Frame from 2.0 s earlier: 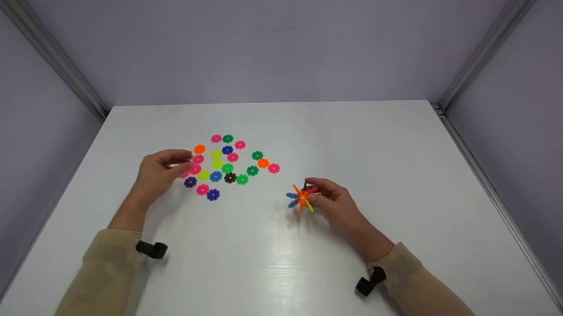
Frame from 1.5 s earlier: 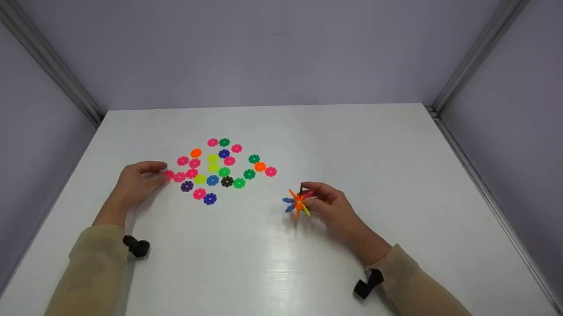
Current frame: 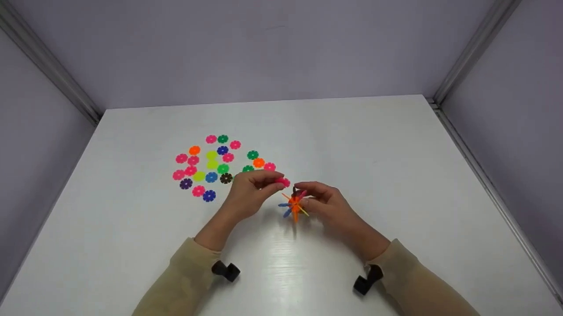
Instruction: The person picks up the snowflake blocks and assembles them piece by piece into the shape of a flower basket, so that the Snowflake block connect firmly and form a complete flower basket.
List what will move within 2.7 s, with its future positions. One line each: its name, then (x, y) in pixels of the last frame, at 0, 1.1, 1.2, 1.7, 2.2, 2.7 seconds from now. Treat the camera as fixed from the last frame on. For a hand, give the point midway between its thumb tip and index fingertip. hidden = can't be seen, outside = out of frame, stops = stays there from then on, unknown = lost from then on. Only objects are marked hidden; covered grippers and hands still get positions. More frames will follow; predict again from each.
pink snowflake block: (283, 183) (291, 192) (291, 191) stops

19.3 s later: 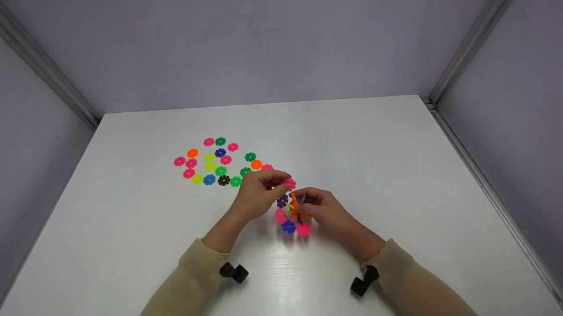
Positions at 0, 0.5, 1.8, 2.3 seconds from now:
multicolored snowflake block assembly with orange hub: (296, 210) (296, 209) (297, 209) (298, 197)
pink snowflake block: (304, 229) (305, 229) (308, 227) (312, 212)
dark blue snowflake block: (289, 226) (289, 227) (292, 227) (299, 214)

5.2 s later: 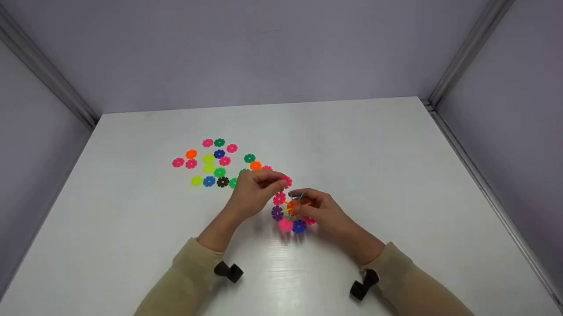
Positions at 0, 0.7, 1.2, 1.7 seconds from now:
pink snowflake block: (311, 220) (311, 220) (313, 222) (314, 198)
dark blue snowflake block: (299, 226) (300, 227) (302, 229) (307, 214)
pink snowflake block: (285, 225) (286, 227) (289, 229) (294, 218)
pink snowflake block: (286, 182) (290, 188) (293, 193) (286, 185)
left hand: (288, 181) (293, 185) (296, 190) (291, 183)

